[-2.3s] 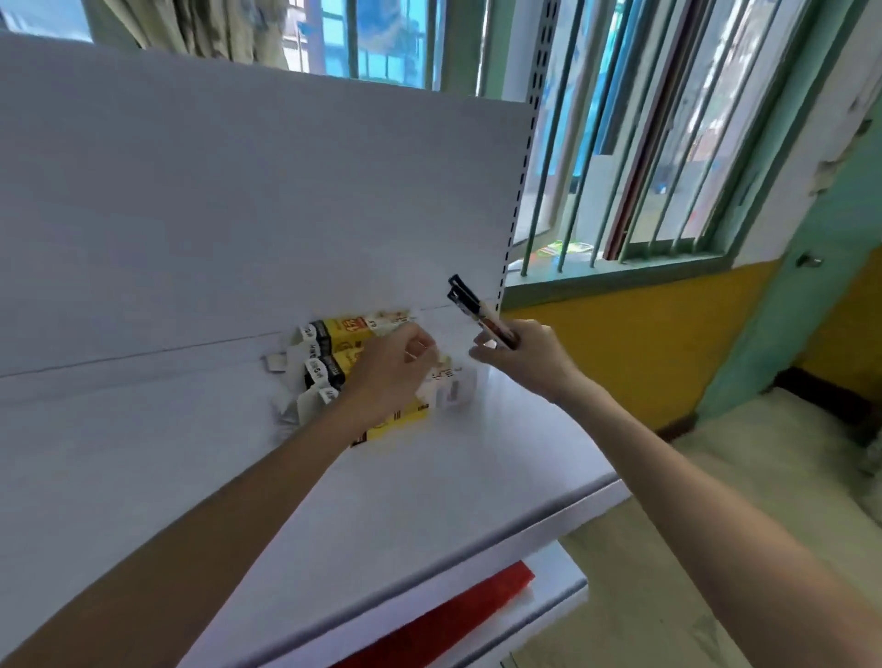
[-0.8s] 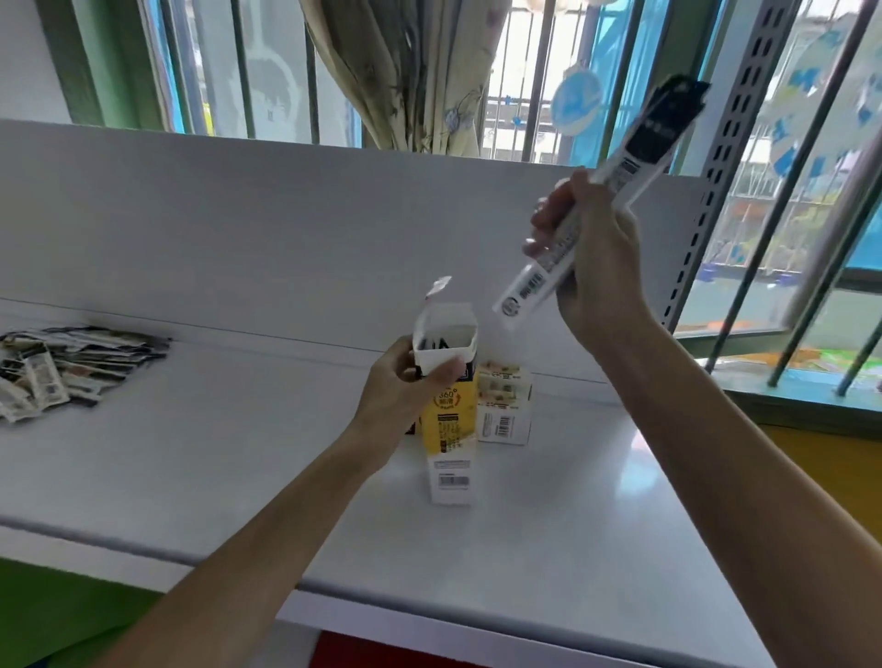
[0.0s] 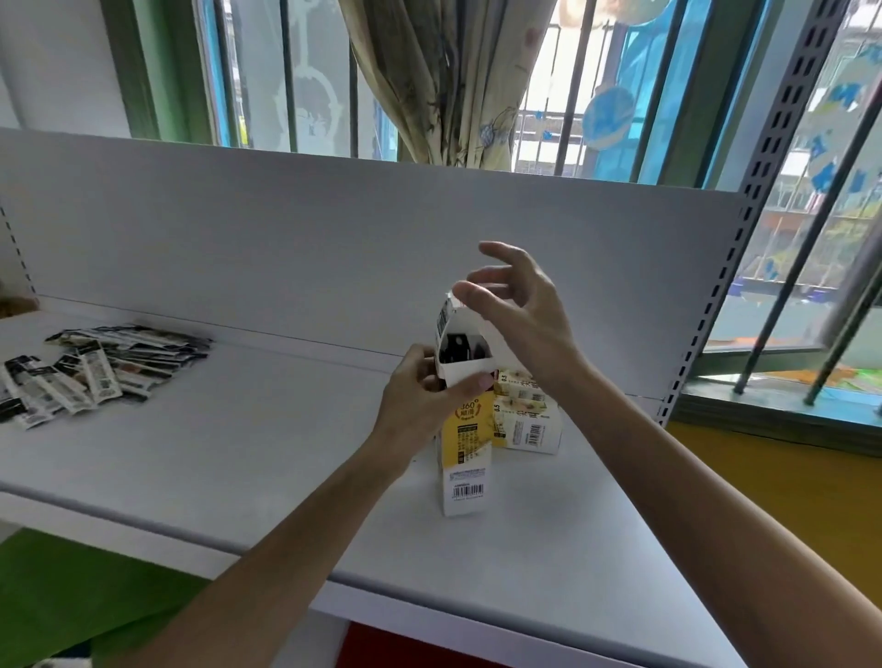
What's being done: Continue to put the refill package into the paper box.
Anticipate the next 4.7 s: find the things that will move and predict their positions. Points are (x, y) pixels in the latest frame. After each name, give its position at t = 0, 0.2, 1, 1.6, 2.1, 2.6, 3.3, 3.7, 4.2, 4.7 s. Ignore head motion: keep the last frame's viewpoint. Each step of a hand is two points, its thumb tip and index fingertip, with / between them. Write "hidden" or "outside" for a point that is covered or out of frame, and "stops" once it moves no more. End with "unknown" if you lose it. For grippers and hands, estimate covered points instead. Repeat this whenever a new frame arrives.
yellow and white paper box: (466, 430) (466, 432) (485, 460) (468, 456) stops
left hand: (488, 377)/(461, 355) (482, 376)/(456, 357) (395, 464)/(363, 429) outside outside outside outside outside outside outside
right hand: (453, 280)/(472, 245) (469, 307)/(456, 304) (486, 466)/(488, 420) outside/(6, 392) outside (50, 360)/(56, 353) outside outside outside (52, 374)/(57, 369)

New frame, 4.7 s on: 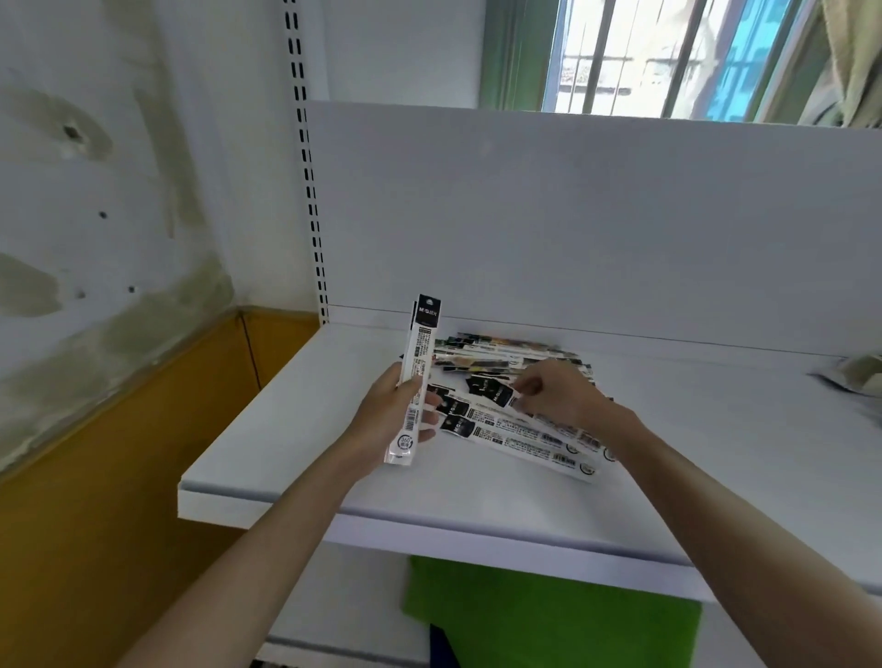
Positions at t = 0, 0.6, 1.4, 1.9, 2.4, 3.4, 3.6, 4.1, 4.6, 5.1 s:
bunch of pen refill packages: (415, 381) (444, 384) outside outside outside outside outside outside outside outside
left hand: (419, 376)/(433, 364) (458, 377)/(460, 343) (794, 447)/(818, 451) outside outside outside outside outside outside outside
right hand: (514, 407)/(512, 401) (449, 343)/(460, 334) outside outside outside outside outside outside outside outside

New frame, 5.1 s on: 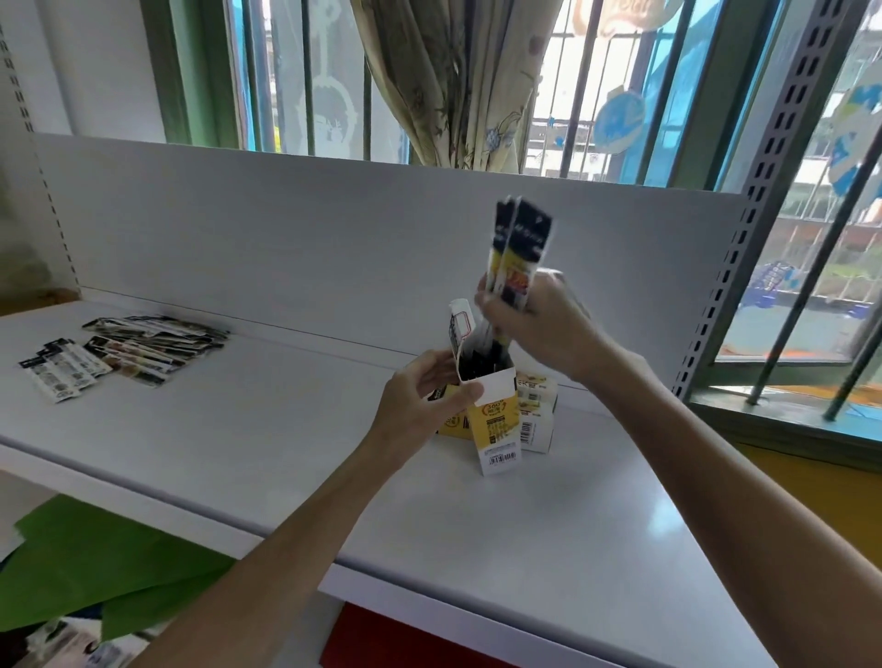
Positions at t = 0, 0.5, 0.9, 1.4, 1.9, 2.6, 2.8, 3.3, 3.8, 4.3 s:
yellow and white paper box: (492, 413) (491, 414) (456, 410) (439, 439) (415, 436) stops
bunch of pen refill packages: (507, 287) (469, 357) hidden hidden hidden hidden hidden hidden hidden hidden
left hand: (488, 386)/(476, 355) (472, 378)/(465, 352) (424, 380)/(436, 373) (337, 452)/(332, 432) outside outside outside outside outside/(1, 331) outside
right hand: (479, 296)/(488, 313) (462, 345)/(462, 350) (458, 436)/(458, 369) (416, 431)/(419, 383) outside (24, 380)/(48, 381) (37, 366)/(51, 375) (32, 368)/(57, 359) outside (55, 340)/(64, 352)

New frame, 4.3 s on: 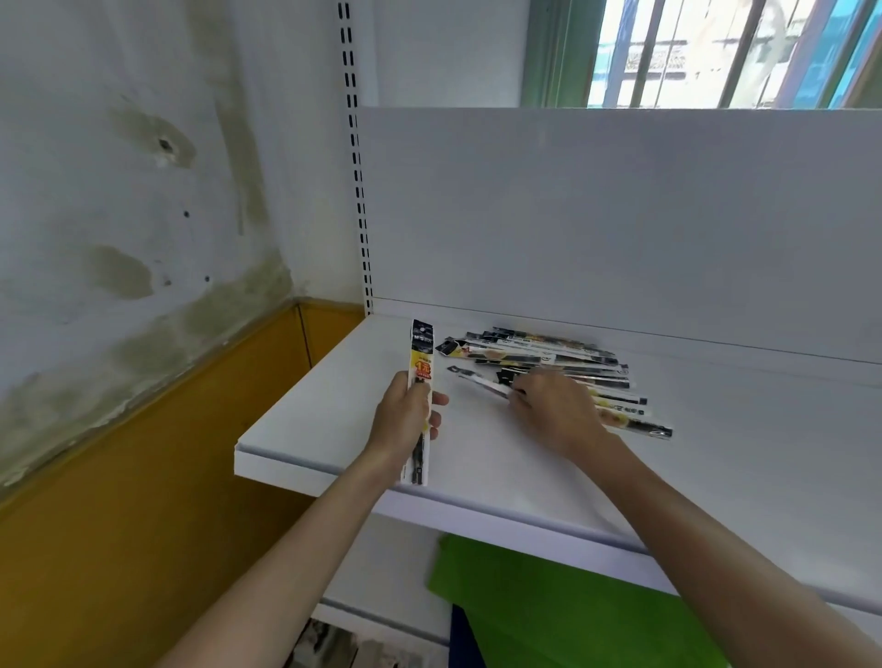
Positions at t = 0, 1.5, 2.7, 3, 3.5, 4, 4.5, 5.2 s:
bunch of pen refill packages: (419, 402) outside outside outside outside outside outside outside
left hand: (424, 379)/(433, 371) outside outside outside outside outside outside outside
right hand: (518, 386)/(523, 399) outside outside outside outside outside outside outside

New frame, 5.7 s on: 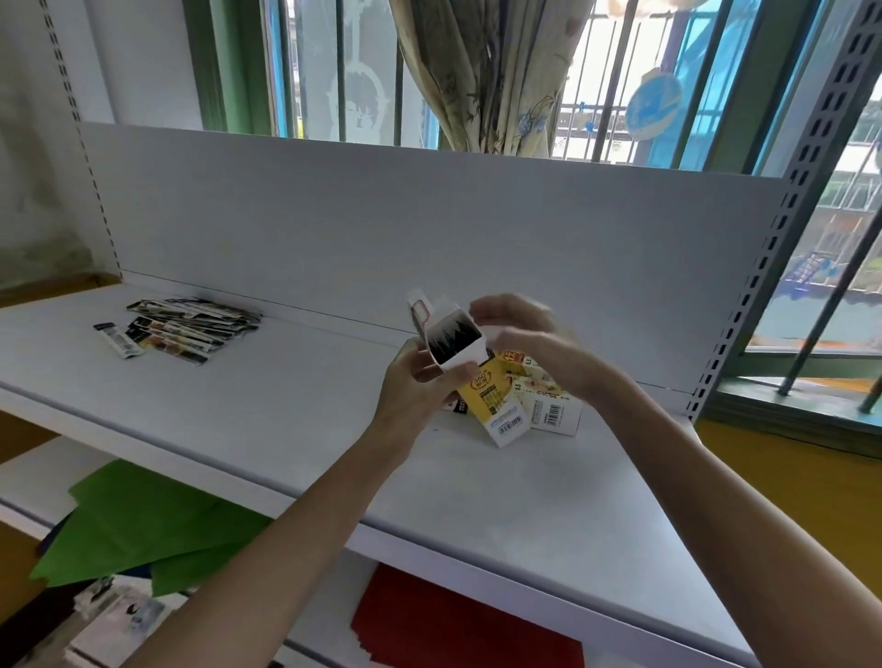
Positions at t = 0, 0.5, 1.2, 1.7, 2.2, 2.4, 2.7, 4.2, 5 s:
yellow and white paper box: (482, 386) (497, 420) hidden hidden hidden hidden hidden hidden (522, 433)
bunch of pen refill packages: hidden hidden hidden hidden (63, 316) (42, 323) (60, 326) (62, 305) (350, 448)
left hand: (477, 368)/(456, 343) (439, 416)/(427, 407) outside outside/(8, 388) (19, 329)/(26, 330) (38, 306)/(41, 307) (64, 309)/(73, 304) (73, 295)/(79, 285) (281, 437)/(275, 449)
right hand: (482, 342)/(463, 309) (497, 436)/(485, 394) (63, 377)/(69, 340) (104, 363)/(115, 350) (86, 327)/(86, 339) (54, 335)/(50, 339) (141, 356)/(141, 345) (70, 279)/(61, 293) (365, 410)/(351, 413)

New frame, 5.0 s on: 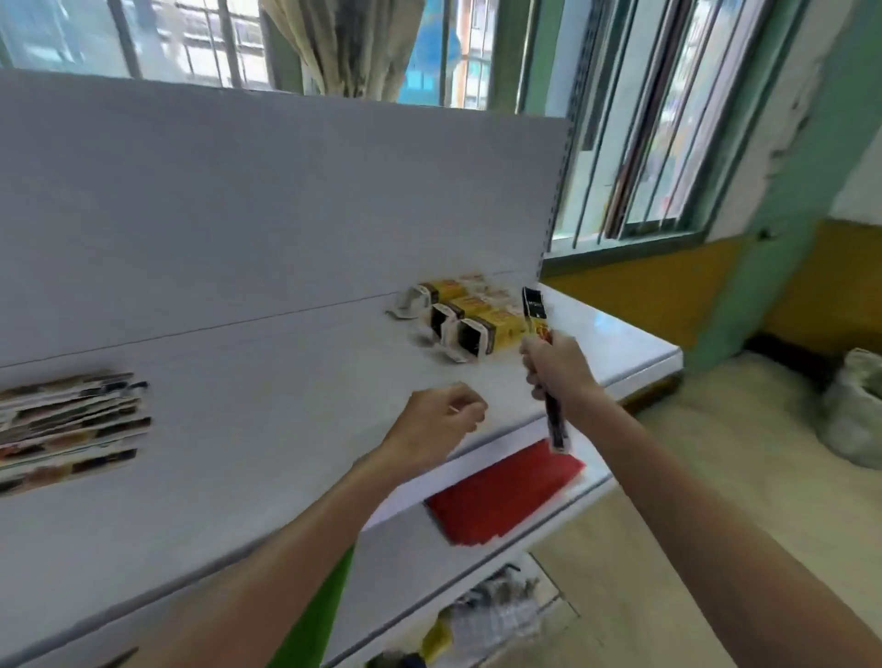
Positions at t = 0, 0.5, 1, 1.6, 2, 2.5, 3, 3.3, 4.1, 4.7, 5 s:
yellow and white paper box: (496, 332) (496, 332) (496, 332) (497, 333) (489, 313) (492, 311) (496, 310) (497, 311) (501, 308) (496, 309) (492, 309)
bunch of pen refill packages: (546, 369) (727, 399) (574, 278) (515, 296) (553, 272) (579, 211) (596, 170) (596, 175) (545, 208) (534, 251) hidden
left hand: (475, 406)/(484, 414) (636, 379)/(641, 380) (511, 287)/(517, 285) (514, 340)/(492, 328) (536, 297)/(522, 253) (538, 295)/(525, 260) (546, 293)/(530, 265) (546, 293)/(531, 260) (552, 287)/(537, 256) (543, 285)/(526, 244) (533, 293)/(531, 244)
right hand: (526, 344)/(528, 348) (691, 380)/(701, 381) (552, 265)/(548, 274) (523, 330)/(522, 314) (553, 298)/(512, 279) (557, 218)/(557, 222) (571, 169)/(583, 187) (577, 176)/(581, 190) (536, 229)/(541, 238) (535, 223)/(523, 245) (551, 273)/(512, 245)

